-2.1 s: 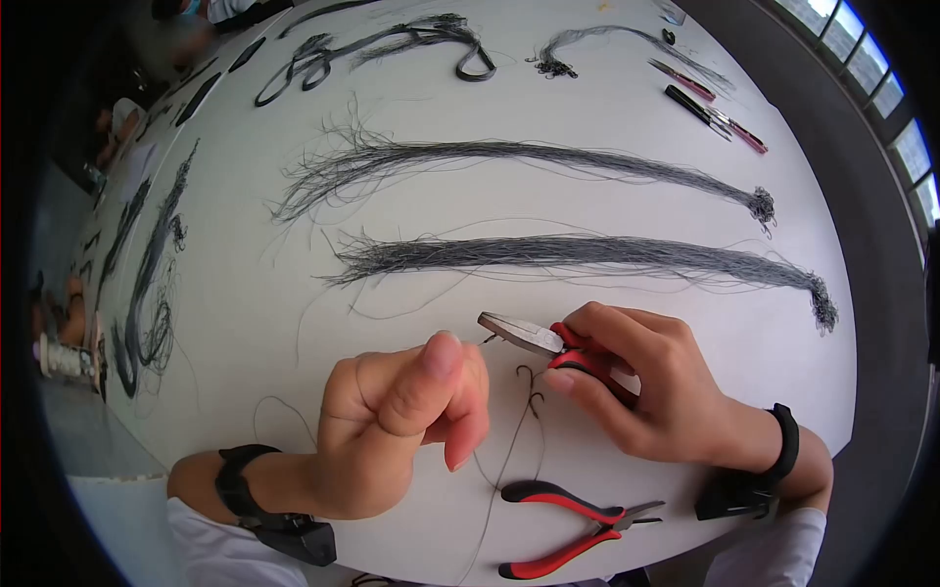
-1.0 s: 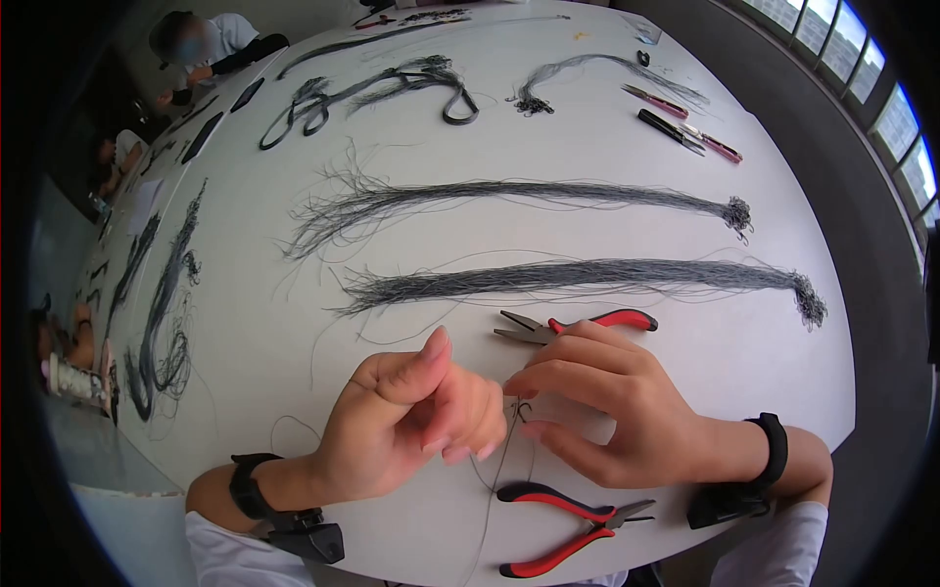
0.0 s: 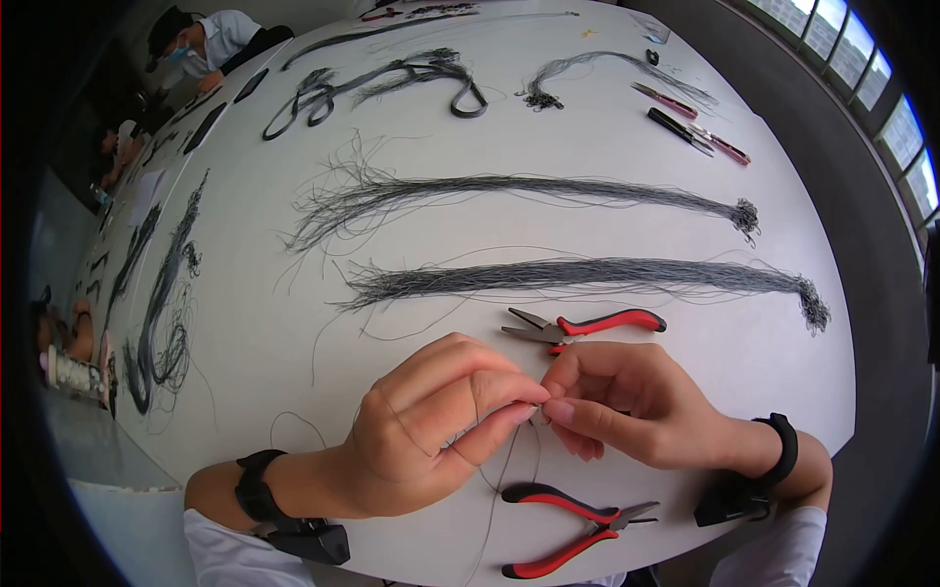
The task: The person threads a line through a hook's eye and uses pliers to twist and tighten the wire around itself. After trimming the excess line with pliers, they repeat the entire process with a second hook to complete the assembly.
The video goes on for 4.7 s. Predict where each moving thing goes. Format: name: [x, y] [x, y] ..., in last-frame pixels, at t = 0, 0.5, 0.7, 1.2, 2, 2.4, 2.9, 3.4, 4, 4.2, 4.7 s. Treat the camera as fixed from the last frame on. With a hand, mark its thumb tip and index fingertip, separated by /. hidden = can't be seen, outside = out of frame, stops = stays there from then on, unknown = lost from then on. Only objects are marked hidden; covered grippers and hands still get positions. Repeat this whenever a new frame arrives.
fishing hook with thin line: [542, 405] [540, 399] [540, 400] [540, 404] [540, 405] [542, 406] [545, 404] [551, 401] [542, 412] [544, 409] [590, 307]
left hand: [513, 411]/[533, 398] [508, 402]/[523, 393] [507, 403]/[523, 393] [507, 407]/[527, 401] [506, 414]/[521, 405] [510, 412]/[525, 403] [510, 413]/[525, 405] [509, 410]/[528, 400] [512, 416]/[527, 408] [514, 417]/[525, 410] [503, 384]/[518, 391]
right hand: [555, 408]/[553, 419] [560, 405]/[556, 414] [560, 408]/[556, 423] [560, 410]/[557, 421] [569, 413]/[556, 409] [572, 415]/[559, 407] [567, 410]/[561, 423] [569, 403]/[566, 425] [565, 417]/[559, 422] [571, 419]/[561, 415] [606, 313]/[600, 326]

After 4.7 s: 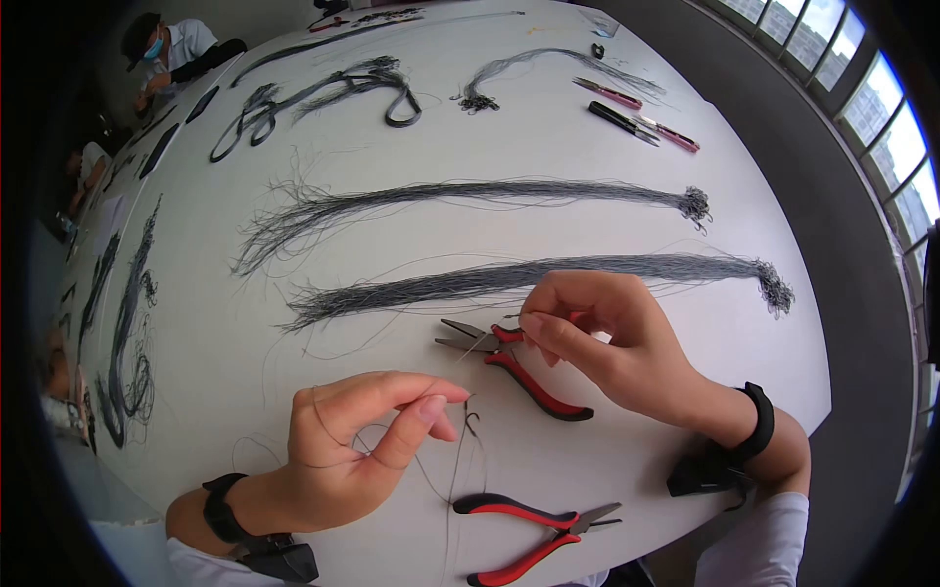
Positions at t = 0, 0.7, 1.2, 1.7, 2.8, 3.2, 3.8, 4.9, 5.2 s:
fishing hook with thin line: [514, 316] [743, 246] [774, 271] [775, 278] hidden hidden hidden hidden hidden
fishing hook with thin line: [466, 404] [466, 404] [466, 404] [466, 404] [457, 378] [471, 400] [475, 401] [480, 410] [477, 418]
left hand: [427, 400]/[448, 405] [374, 308]/[374, 319] [361, 301]/[362, 307] [371, 319]/[365, 316] [427, 386]/[426, 375] [443, 411]/[441, 398] [437, 409]/[443, 397] [441, 418]/[446, 403] [442, 424]/[450, 409]
right hand: [533, 320]/[530, 333] [737, 247]/[736, 264] [763, 264]/[765, 277] [771, 270]/[769, 275] [481, 393]/[469, 383] [485, 397]/[480, 384] [493, 400]/[488, 387] [506, 407]/[497, 407] [499, 413]/[495, 402]

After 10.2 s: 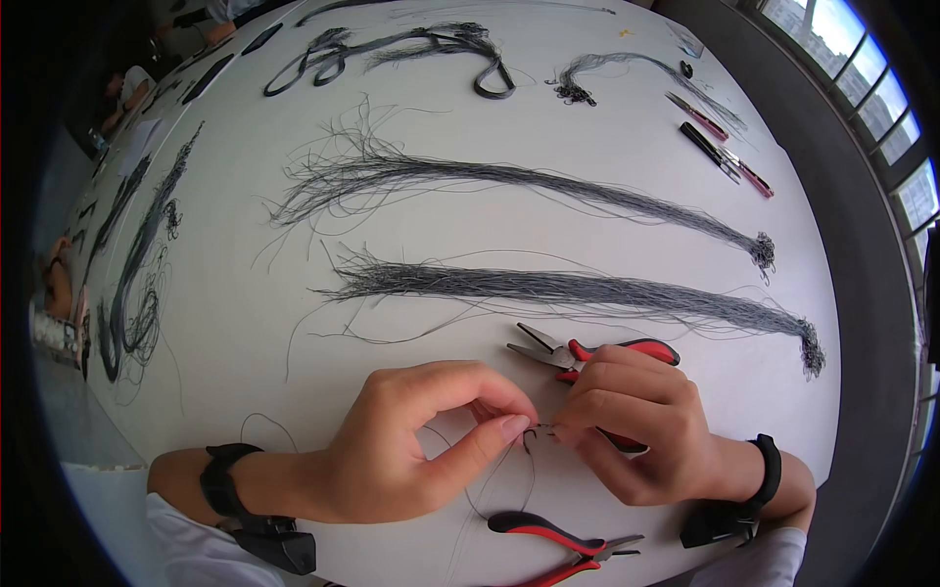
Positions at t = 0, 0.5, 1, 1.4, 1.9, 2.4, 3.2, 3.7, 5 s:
fishing hook with thin line: [545, 426] [544, 428] [545, 436] [545, 438] [545, 434] [544, 438] [546, 434] [548, 437] [543, 445]
right hand: [574, 431]/[574, 428] [562, 434]/[568, 426] [582, 445]/[570, 441] [565, 444]/[565, 442] [578, 443]/[570, 441] [566, 447]/[565, 441] [570, 445]/[570, 439] [572, 446]/[563, 444] [565, 449]/[560, 444]

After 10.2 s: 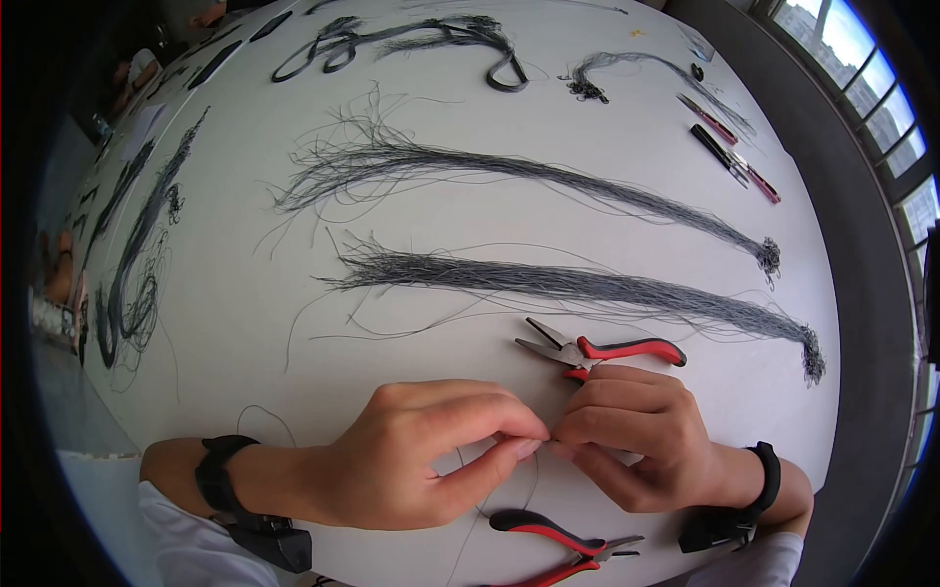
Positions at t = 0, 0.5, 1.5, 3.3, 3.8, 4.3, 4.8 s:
fishing hook with thin line: [551, 439] [552, 437] [546, 440] [554, 446] [571, 416] [550, 433] [511, 534]
left hand: [516, 442]/[531, 440] [517, 441]/[532, 439] [511, 440]/[529, 439] [524, 450]/[537, 438] [535, 429]/[544, 454] [479, 336]/[578, 357] [495, 349]/[581, 337]
right hand: [566, 445]/[567, 439] [573, 443]/[570, 441] [566, 446]/[566, 444] [560, 458]/[567, 456] [575, 428]/[581, 417] [563, 430]/[567, 428] [543, 514]/[527, 520]

